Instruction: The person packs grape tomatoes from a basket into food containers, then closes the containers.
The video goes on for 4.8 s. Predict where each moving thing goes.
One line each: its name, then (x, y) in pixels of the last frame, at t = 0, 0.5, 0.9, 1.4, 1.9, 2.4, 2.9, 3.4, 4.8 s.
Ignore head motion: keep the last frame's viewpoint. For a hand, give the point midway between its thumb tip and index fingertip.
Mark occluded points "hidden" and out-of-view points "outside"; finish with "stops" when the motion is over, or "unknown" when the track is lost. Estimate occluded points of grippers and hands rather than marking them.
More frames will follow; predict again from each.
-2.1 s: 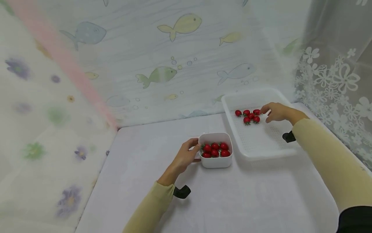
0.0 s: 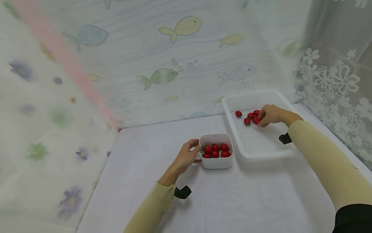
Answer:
red grape tomato: (256, 120) (256, 120) (255, 117) (255, 118) (252, 124) (244, 130) (231, 135) (220, 142) (213, 143)
right hand: (256, 124) (255, 122) (255, 120) (254, 122) (250, 127) (243, 134) (230, 139) (218, 145) (211, 144)

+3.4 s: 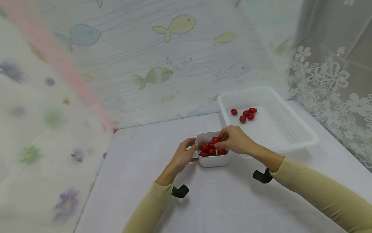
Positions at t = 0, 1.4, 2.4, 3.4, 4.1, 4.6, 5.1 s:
red grape tomato: (242, 119) (242, 119) (242, 119) (242, 119) (242, 124) stops
right hand: (214, 143) (207, 142) (220, 132) (244, 115) (240, 125) (243, 129) (244, 127)

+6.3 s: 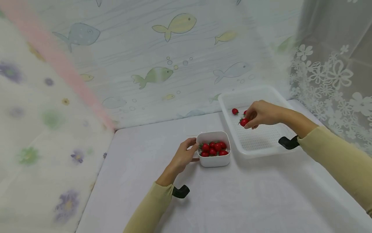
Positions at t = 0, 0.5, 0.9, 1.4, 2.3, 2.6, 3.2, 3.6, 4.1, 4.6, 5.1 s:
red grape tomato: (244, 122) (238, 123) (230, 131) (217, 140) (207, 150) stops
right hand: (243, 126) (236, 129) (229, 136) (215, 143) (202, 149) (203, 151) (213, 142) (231, 124) (248, 113) (251, 116) (251, 116)

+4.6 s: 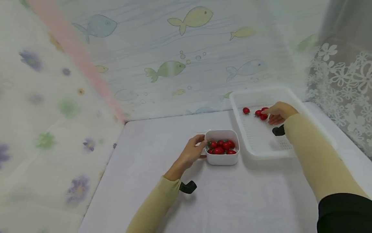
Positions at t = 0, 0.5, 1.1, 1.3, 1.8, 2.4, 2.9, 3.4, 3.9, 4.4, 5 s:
red grape tomato: (263, 116) (265, 118) (269, 116) (269, 115) (263, 112) (259, 115) (255, 121) (247, 126) (238, 131) (226, 135) (220, 139)
right hand: (264, 116) (264, 117) (265, 114) (265, 113) (261, 112) (257, 117) (253, 124) (246, 129) (236, 134) (224, 138) (217, 140)

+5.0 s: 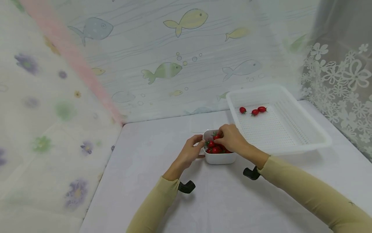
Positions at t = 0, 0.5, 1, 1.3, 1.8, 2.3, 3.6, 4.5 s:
right hand: (214, 139) (215, 140) (216, 141) (217, 139) (231, 131) (250, 113) (252, 116) (251, 118)

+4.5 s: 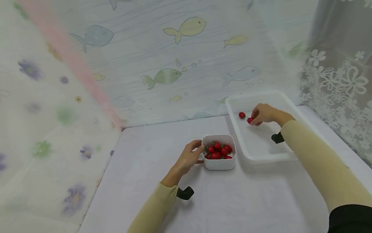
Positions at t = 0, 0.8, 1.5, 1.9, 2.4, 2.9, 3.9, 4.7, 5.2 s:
red grape tomato: (250, 120) (249, 121) (248, 126) (245, 129) (236, 134) (222, 142) (217, 149) stops
right hand: (250, 122) (248, 123) (248, 129) (245, 133) (235, 138) (220, 145) (212, 148) (229, 145) (240, 128)

